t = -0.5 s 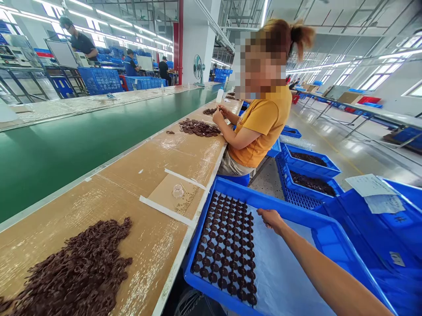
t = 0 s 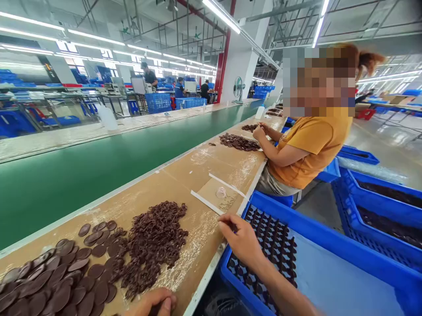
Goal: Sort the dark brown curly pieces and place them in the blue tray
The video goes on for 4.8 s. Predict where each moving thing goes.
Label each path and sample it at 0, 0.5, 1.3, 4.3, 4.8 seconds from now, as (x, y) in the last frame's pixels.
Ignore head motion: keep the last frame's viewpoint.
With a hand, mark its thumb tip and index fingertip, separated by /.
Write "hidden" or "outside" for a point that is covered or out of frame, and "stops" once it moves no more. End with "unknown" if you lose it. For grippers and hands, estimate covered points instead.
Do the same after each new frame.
dark brown curly piece: hidden (191, 229) (189, 229) (233, 193) (232, 193)
right hand: (223, 223)/(219, 225) (182, 236)/(181, 223) (185, 232)/(186, 223) (228, 184)/(230, 186) (226, 185)/(227, 186)

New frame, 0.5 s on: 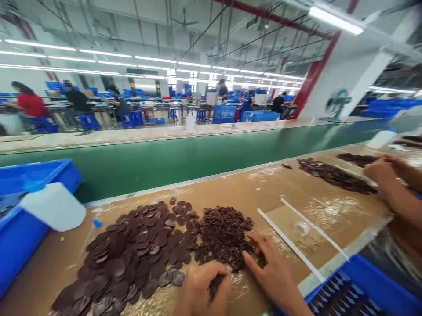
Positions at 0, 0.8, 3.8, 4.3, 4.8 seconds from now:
dark brown curly piece: (256, 249) (254, 248) (318, 237) stops
left hand: (220, 270)/(225, 276) (180, 221)/(182, 226) unknown
right hand: (246, 251)/(244, 237) (249, 248)/(249, 239) (312, 222)/(314, 226) (307, 222)/(309, 224) (308, 221)/(311, 224)

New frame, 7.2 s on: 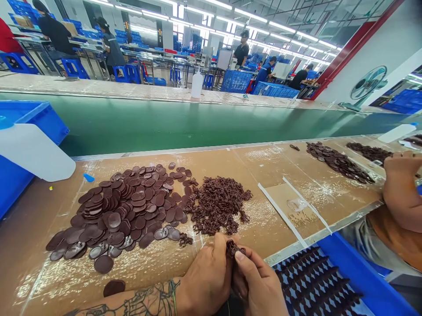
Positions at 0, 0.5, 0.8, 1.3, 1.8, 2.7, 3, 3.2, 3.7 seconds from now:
left hand: (230, 254)/(232, 242) (233, 262)/(238, 240) (235, 265)/(241, 244) (236, 266)/(238, 244) (236, 269)/(238, 244) (233, 266)/(239, 242) (233, 267)/(240, 240) (235, 268)/(239, 240) (233, 262)/(239, 241)
right hand: (237, 247)/(231, 255) (238, 251)/(232, 259) (240, 252)/(236, 263) (241, 252)/(237, 268) (243, 255)/(237, 271) (241, 254)/(236, 270) (243, 256)/(239, 275) (243, 255)/(241, 280) (241, 253)/(236, 269)

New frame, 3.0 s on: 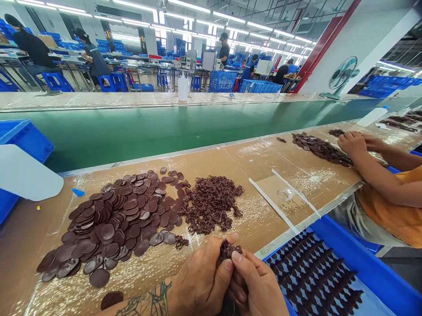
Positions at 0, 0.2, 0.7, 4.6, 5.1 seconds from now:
dark brown curly piece: (229, 251) (229, 251) (227, 248) hidden (369, 288)

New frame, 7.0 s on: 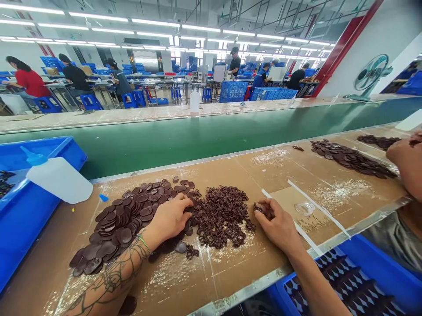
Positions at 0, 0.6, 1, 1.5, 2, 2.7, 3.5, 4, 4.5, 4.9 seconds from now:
dark brown curly piece: (263, 210) (265, 211) (273, 210) (266, 206) (282, 230) (257, 265) (324, 216) (322, 215) (321, 216) (322, 212)
dark brown oval disc: hidden (186, 208) (241, 306) hidden hidden (245, 251) (248, 257) stops
left hand: (187, 211)/(191, 208) (192, 209)/(191, 210) (252, 314)/(247, 313) (252, 297)/(228, 287) (264, 289)/(269, 290) (252, 268)/(254, 272) (250, 265)/(254, 278) (247, 268)/(254, 276) stops
right hand: (257, 210)/(258, 204) (257, 209)/(254, 208) (272, 201)/(262, 209) (267, 204)/(262, 204) (280, 228)/(276, 226) (260, 270)/(253, 277) (320, 202)/(323, 205) (314, 201)/(317, 203) (316, 203)/(316, 203) (318, 202)/(319, 203)

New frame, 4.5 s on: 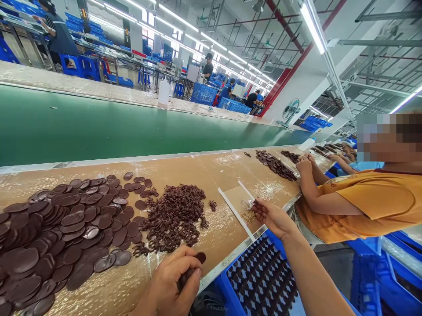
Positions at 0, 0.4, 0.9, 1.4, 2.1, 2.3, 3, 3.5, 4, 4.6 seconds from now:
dark brown curly piece: (258, 210) (258, 207) (262, 204) (257, 247) (237, 257) (226, 256) (206, 264) (202, 262) (195, 263) (193, 264)
dark brown oval disc: (200, 258) (199, 258) (199, 255) (197, 256) (197, 255) (193, 255) (192, 248) (191, 260) (188, 259) (187, 261)
left hand: (196, 269)/(202, 277) (196, 269)/(202, 276) (198, 264)/(202, 275) (198, 266)/(201, 277) (198, 267)/(197, 270) (198, 261)/(190, 251) (194, 245)/(188, 249) (201, 258)/(200, 267) (195, 261)/(196, 262) (188, 263)/(195, 261)
right hand: (255, 200)/(255, 200) (257, 199)/(257, 200) (262, 200)/(262, 201) (261, 240)/(255, 252) (243, 249)/(236, 257) (228, 254)/(226, 257) (205, 268)/(200, 266) (202, 268)/(199, 260) (195, 268)/(191, 273) (194, 266)/(189, 269)

